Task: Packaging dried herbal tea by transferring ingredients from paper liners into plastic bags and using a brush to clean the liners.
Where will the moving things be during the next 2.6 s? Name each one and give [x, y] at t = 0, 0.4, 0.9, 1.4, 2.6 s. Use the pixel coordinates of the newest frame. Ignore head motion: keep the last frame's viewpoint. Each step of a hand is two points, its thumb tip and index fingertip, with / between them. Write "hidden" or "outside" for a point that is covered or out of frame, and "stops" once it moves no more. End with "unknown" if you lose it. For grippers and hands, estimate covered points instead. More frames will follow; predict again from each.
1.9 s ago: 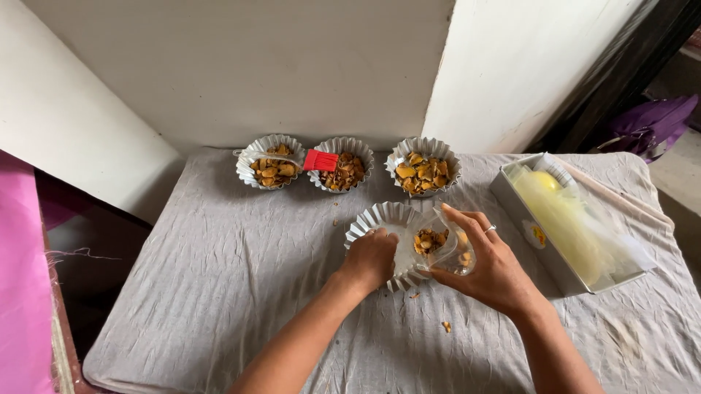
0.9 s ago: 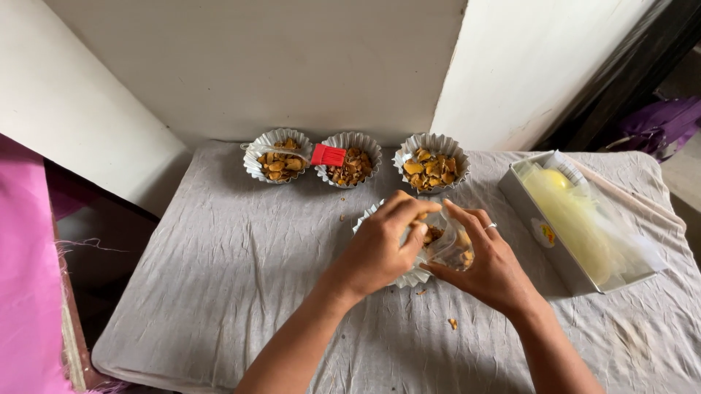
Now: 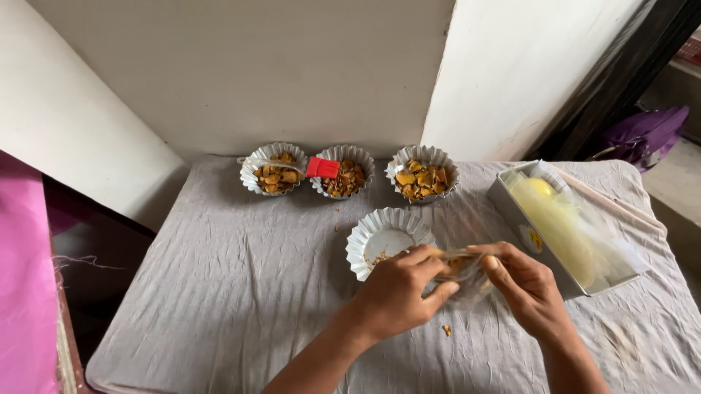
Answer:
clear plastic bag of dried herbs: [464, 278] [433, 289] [431, 302] [425, 305] hidden
left hand: [452, 288]/[448, 273] [436, 268]/[423, 215] [433, 272]/[430, 268] [411, 272]/[411, 279] unknown
right hand: [487, 263]/[466, 254] [460, 266]/[447, 252] [445, 272]/[441, 270] [465, 273]/[445, 260] unknown

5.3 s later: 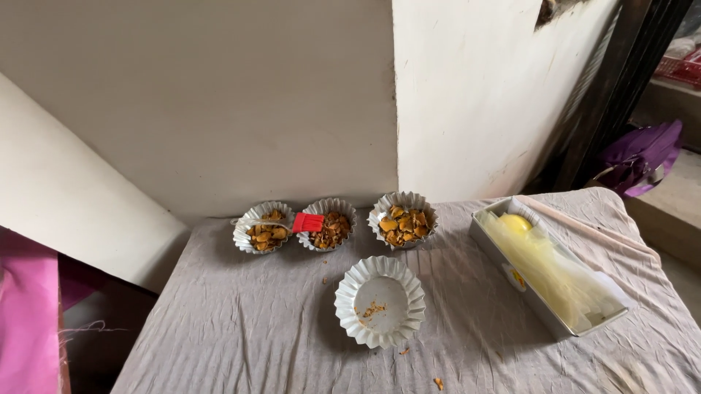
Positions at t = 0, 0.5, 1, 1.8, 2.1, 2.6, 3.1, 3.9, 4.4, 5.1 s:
red silicone brush with clear handle: [278, 223] [278, 223] [278, 223] [269, 254] [267, 265] [321, 344] [325, 332] [327, 322] [245, 304] [292, 318]
small fluted metal tin of dried herbs: [264, 228] [264, 228] [264, 228] [247, 247] [237, 260] [304, 292] [329, 295] stops
large fluted metal tin: [380, 301] [380, 301] [380, 301] [380, 301] [380, 301] [401, 299] [411, 293] stops

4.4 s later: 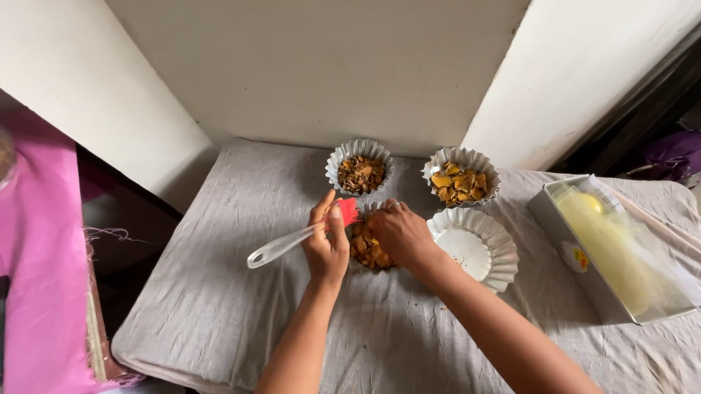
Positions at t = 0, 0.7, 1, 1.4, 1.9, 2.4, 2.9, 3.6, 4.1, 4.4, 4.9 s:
red silicone brush with clear handle: [303, 234] [350, 258] [345, 260] [324, 252] [322, 256] [320, 248] [321, 252] [325, 240] [345, 252] [320, 246] [320, 241]
dried orange root slice: hidden [406, 237] [410, 232] [441, 243] [478, 255] stops
left hand: [334, 209]/[333, 191] [384, 239]/[383, 224] [382, 238]/[382, 223] [356, 225]/[356, 209] [364, 232]/[366, 217] [353, 222]/[356, 209] [364, 232]/[368, 220] [357, 220]/[360, 210] [373, 234]/[376, 224] [352, 223]/[355, 211] [353, 221]/[355, 210]
right hand: [378, 229]/[381, 221] [401, 243]/[402, 231] [425, 241]/[424, 229] [428, 240]/[425, 232] [387, 239]/[385, 234] [444, 249]/[444, 232] [394, 238]/[391, 233] [396, 249]/[401, 240] [409, 244]/[411, 241] [462, 252]/[467, 240] [382, 254]/[383, 247]

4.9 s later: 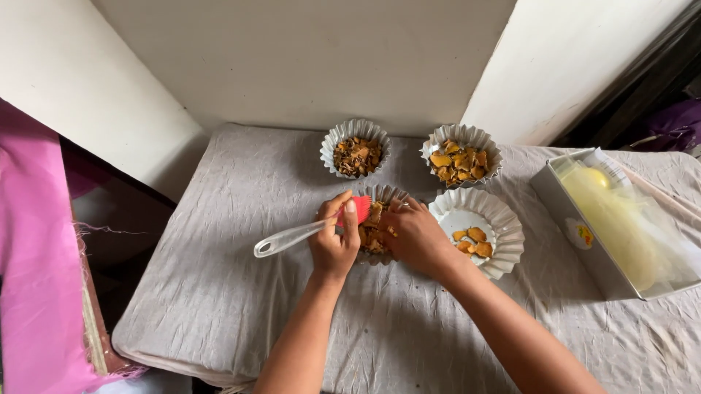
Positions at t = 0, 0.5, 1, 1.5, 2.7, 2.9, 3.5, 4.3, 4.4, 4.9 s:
red silicone brush with clear handle: [314, 227] [312, 226] [328, 217] [336, 234] [339, 245] [340, 243] [342, 242] [330, 234] [327, 234] [345, 250]
large fluted metal tin: [474, 233] [474, 233] [491, 235] [507, 229] stops
left hand: [349, 205]/[351, 193] [350, 205]/[352, 193] [363, 204]/[366, 195] [369, 213]/[372, 197] [375, 219]/[378, 203] [375, 214]/[376, 199] [381, 221]/[384, 207] [366, 209]/[367, 199] [365, 210]/[366, 198] [392, 230]/[393, 216]
right hand: [381, 238]/[382, 230] [459, 226]/[462, 214] [460, 277]/[464, 257] [429, 240]/[434, 231] [476, 243]/[474, 236] [459, 236]/[457, 225] [408, 224]/[404, 226] [400, 222]/[411, 219] [401, 221]/[409, 217] [418, 217]/[421, 212]

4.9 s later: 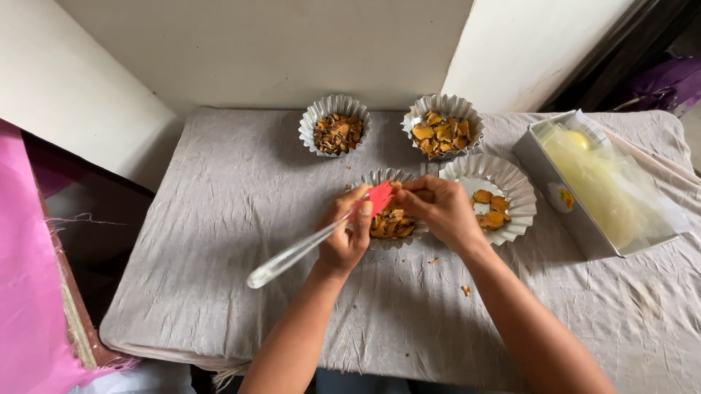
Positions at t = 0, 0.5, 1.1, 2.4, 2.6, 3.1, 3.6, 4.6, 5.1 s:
red silicone brush with clear handle: [325, 232] [331, 218] [349, 219] [341, 229] [335, 225] [333, 224] [328, 220] [331, 215] [338, 215]
left hand: [373, 208]/[373, 195] [370, 194]/[370, 180] [382, 204]/[381, 190] [381, 207]/[381, 193] [375, 200]/[374, 186] [371, 203]/[370, 186] [363, 193]/[364, 176] [369, 193]/[372, 180] [377, 198]/[382, 186]
right hand: [398, 194]/[402, 188] [438, 202]/[440, 199] [405, 200]/[407, 200] [405, 191]/[400, 216] [408, 194]/[403, 214] [490, 192]/[502, 192] [386, 224]/[395, 221] [408, 219]/[404, 210] [422, 199]/[422, 192]

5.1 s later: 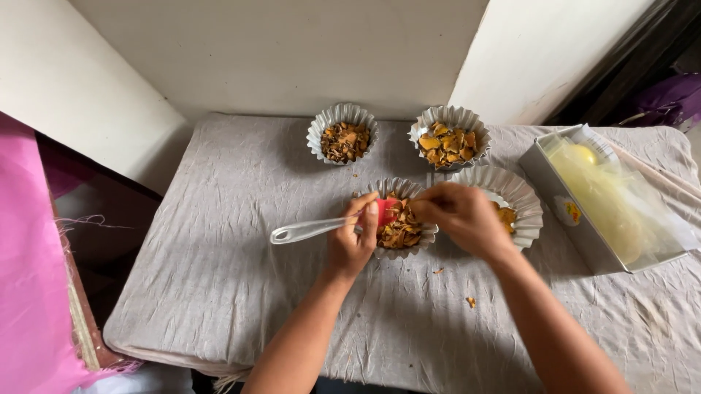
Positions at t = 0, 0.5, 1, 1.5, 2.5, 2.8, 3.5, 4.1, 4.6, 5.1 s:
red silicone brush with clear handle: [336, 222] [317, 221] [317, 224] [323, 227] [320, 231] [319, 224] [323, 222] [319, 223] [319, 219] [326, 218]
left hand: [376, 206]/[381, 194] [353, 200]/[355, 186] [354, 200]/[356, 187] [363, 208]/[364, 191] [362, 204]/[365, 190] [360, 203]/[364, 192] [361, 200]/[364, 187] [358, 203]/[359, 187] [357, 197]/[359, 186] [363, 198]/[366, 187]
right hand: [420, 208]/[421, 202] [402, 224]/[398, 216] [380, 222]/[387, 223] [530, 182]/[526, 181] [396, 207]/[394, 200] [474, 202]/[474, 190] [392, 224]/[396, 220] [485, 218]/[494, 231] [384, 224]/[394, 222] [489, 228]/[501, 219]

